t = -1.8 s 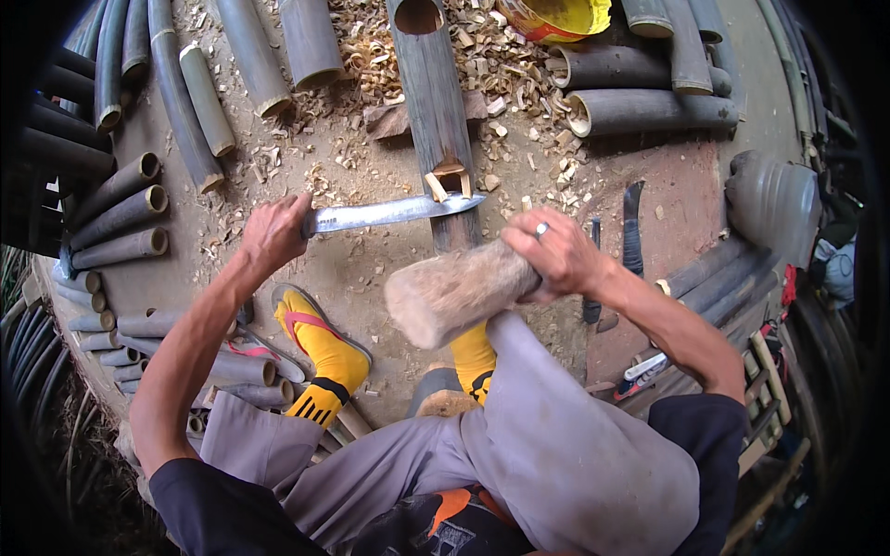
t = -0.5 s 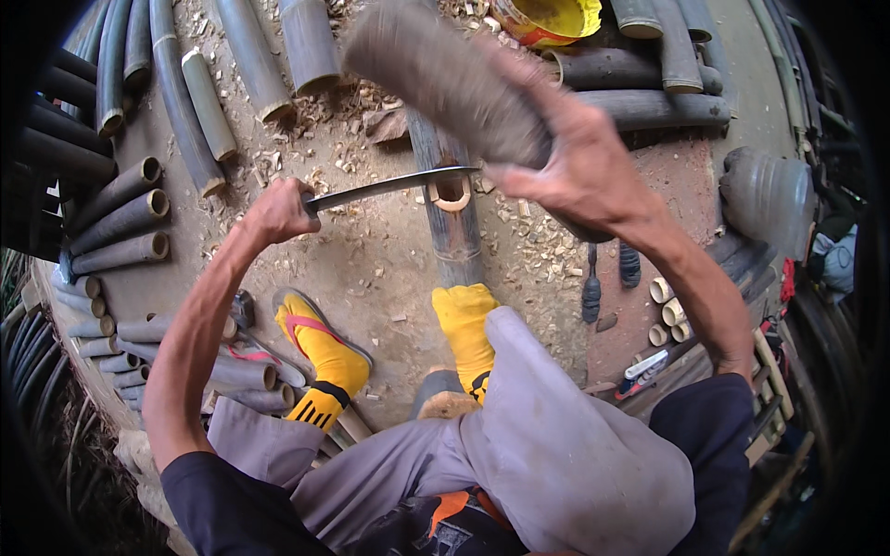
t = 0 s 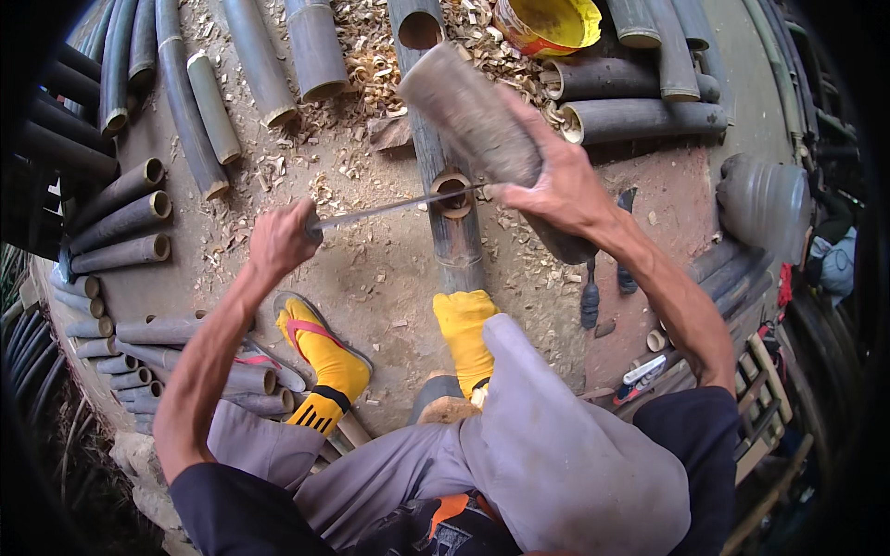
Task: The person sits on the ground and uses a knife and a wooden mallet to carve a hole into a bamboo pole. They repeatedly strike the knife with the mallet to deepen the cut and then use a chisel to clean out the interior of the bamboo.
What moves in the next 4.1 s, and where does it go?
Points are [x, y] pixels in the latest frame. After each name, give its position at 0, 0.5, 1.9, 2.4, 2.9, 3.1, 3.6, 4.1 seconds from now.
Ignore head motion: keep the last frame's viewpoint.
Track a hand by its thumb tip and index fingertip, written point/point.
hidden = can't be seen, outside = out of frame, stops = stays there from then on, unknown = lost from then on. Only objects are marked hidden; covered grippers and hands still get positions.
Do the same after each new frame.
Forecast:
long straight knife: [373, 211] [359, 223] [674, 277] [698, 293] stops
wooden log mallet: [489, 139] [471, 232] [589, 402] stops
left hand: [311, 234]/[307, 220] [318, 236]/[318, 221] [388, 304]/[376, 293] [402, 300]/[395, 289] [443, 297]/[439, 288] [442, 295]/[437, 287] [438, 296]/[434, 293] [429, 301]/[426, 296]
right hand: [502, 197]/[501, 94] [503, 279]/[511, 216] [626, 289]/[643, 284] [604, 310]/[627, 299] [726, 345]/[735, 325] [806, 444]/[822, 425] [650, 462]/[691, 436] [653, 452]/[693, 414]

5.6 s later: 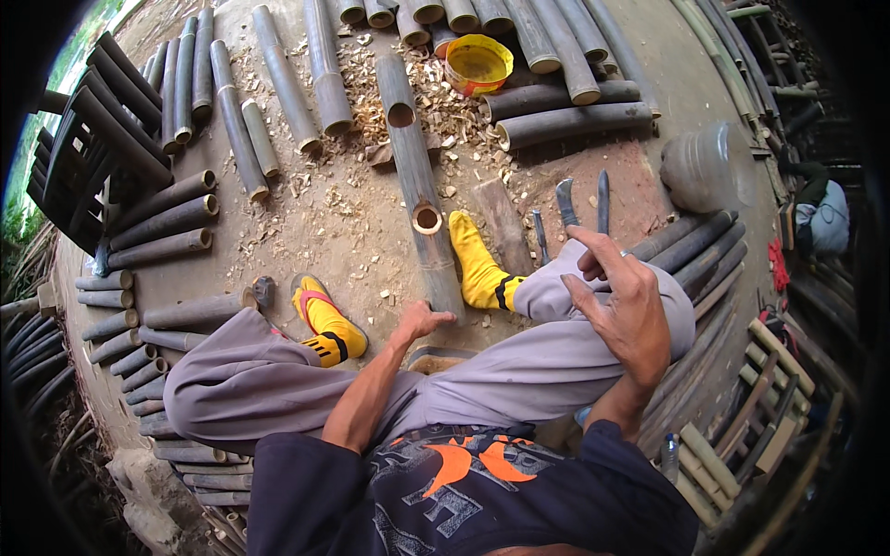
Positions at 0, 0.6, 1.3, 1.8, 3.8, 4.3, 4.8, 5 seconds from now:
left hand: [453, 316]/[428, 320] [447, 281]/[425, 272] [448, 278]/[434, 271] [452, 277]/[439, 269] [448, 276]/[435, 270] [456, 263]/[438, 255] [462, 260]/[444, 255] [463, 259]/[444, 254]
right hand: [571, 283]/[576, 233] [581, 281]/[586, 233] [577, 270]/[581, 225] [564, 264]/[566, 219] [549, 270]/[550, 224] [560, 268]/[551, 224] [562, 256]/[554, 213] [555, 256]/[548, 212]

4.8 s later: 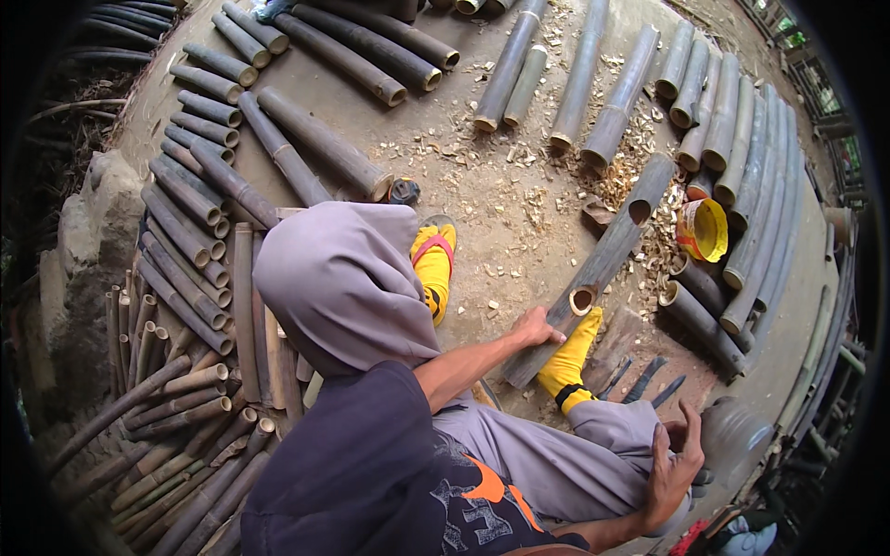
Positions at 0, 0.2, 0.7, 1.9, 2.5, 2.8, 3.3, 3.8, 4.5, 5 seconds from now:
left hand: [563, 339]/[550, 318] [564, 339]/[551, 318] [566, 337]/[549, 318] [560, 313]/[544, 302] [546, 304]/[536, 295] [543, 308]/[537, 298] [544, 313]/[534, 301] [539, 319]/[531, 308] [539, 326]/[532, 308] [545, 331]/[536, 312]
right hand: [662, 432]/[682, 404] [661, 430]/[683, 402] [735, 475]/[756, 456] [686, 503]/[715, 450] [632, 551]/[675, 504] [675, 503]/[699, 439] [691, 447]/[710, 399] [615, 331]/[631, 312] [609, 307]/[619, 296] [604, 305]/[615, 292]

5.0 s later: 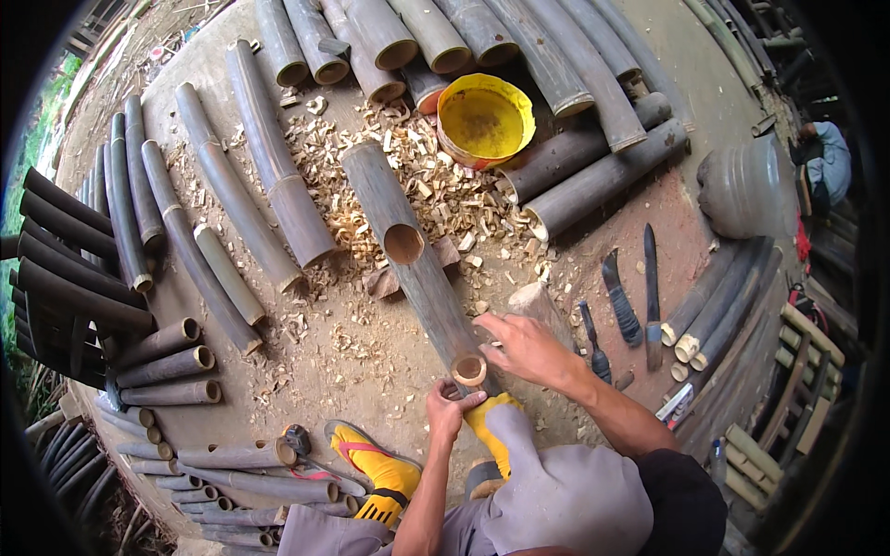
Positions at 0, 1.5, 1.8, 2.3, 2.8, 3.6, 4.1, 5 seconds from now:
curved carving knife with wrapped handle: [620, 299] [620, 299] [620, 299] [620, 299] [620, 299] [620, 299] [622, 289] [541, 316]
small flat gray piece: [334, 46] [334, 46] [324, 48] [336, 56] [440, 197] hidden hidden hidden
left hand: [484, 394]/[464, 381] [436, 248]/[381, 218] [437, 250]/[382, 219] [438, 251]/[381, 221] [430, 241]/[375, 214] [458, 365]/[429, 352] [464, 367]/[447, 356] [454, 386]/[442, 369]
right hand: [486, 349]/[483, 321] [358, 117]/[345, 98] [335, 71]/[317, 51] [336, 64]/[326, 59] [443, 201]/[445, 185] [652, 267]/[655, 252] [616, 310]/[629, 283] [545, 321]/[540, 306]

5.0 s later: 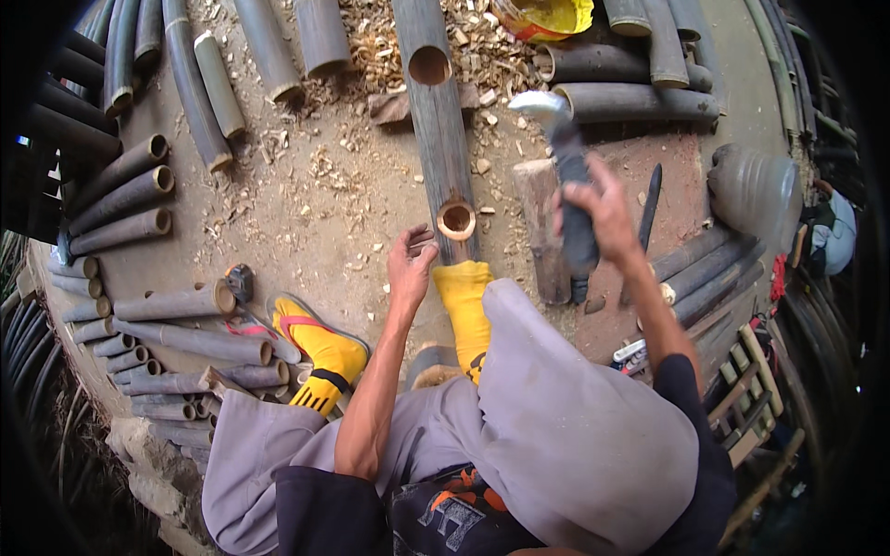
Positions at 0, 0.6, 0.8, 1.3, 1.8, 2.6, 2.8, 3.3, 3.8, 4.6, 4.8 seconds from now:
curved carving knife with wrapped handle: [570, 174] [525, 257] [490, 258] [593, 40] [537, 212] [491, 254] [504, 243] [493, 251] [543, 257] [506, 257] [484, 265]
left hand: [434, 247]/[423, 227] [440, 256]/[433, 243] [439, 254]/[433, 244] [439, 253]/[436, 243] [436, 254]/[433, 241] [436, 253]/[433, 243] [436, 254]/[432, 243] [437, 253]/[433, 243] [444, 262]/[437, 242] [496, 241]/[513, 244] [481, 252]/[493, 264]
right hand: [568, 187]/[561, 176] [528, 268]/[523, 260] [500, 280]/[493, 273] [590, 28]/[586, 32] [539, 225]/[533, 207] [490, 282]/[490, 272] [502, 269]/[507, 251] [487, 277]/[486, 265] [529, 290]/[542, 249] [549, 261]/[510, 242] [508, 304]/[488, 261]

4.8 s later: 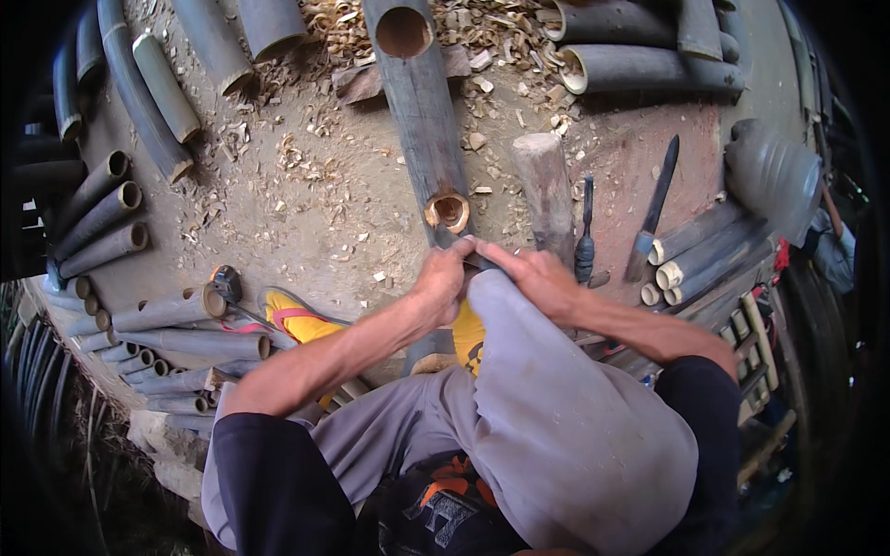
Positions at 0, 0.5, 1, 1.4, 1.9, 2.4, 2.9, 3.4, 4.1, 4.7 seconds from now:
curved carving knife with wrapped handle: [476, 256] [491, 214] [506, 218] [468, 260] [499, 136] [519, 202] [483, 215] [435, 267] [363, 202] [352, 240]
left hand: [471, 238]/[486, 250] [485, 198]/[507, 200] [488, 203]/[511, 190] [469, 244]/[475, 262] [437, 205]/[457, 182] [466, 201]/[486, 200] [508, 255]/[506, 230] [444, 312]/[422, 295] [325, 191]/[332, 182] [321, 236]/[327, 224]
right hand: [503, 291]/[480, 247] [522, 232]/[497, 201] [515, 209]/[498, 201] [469, 270]/[475, 251] [469, 193]/[445, 182] [497, 216]/[491, 198] [491, 243]/[492, 188] [430, 295]/[420, 288] [362, 227]/[364, 184] [362, 257]/[356, 218]

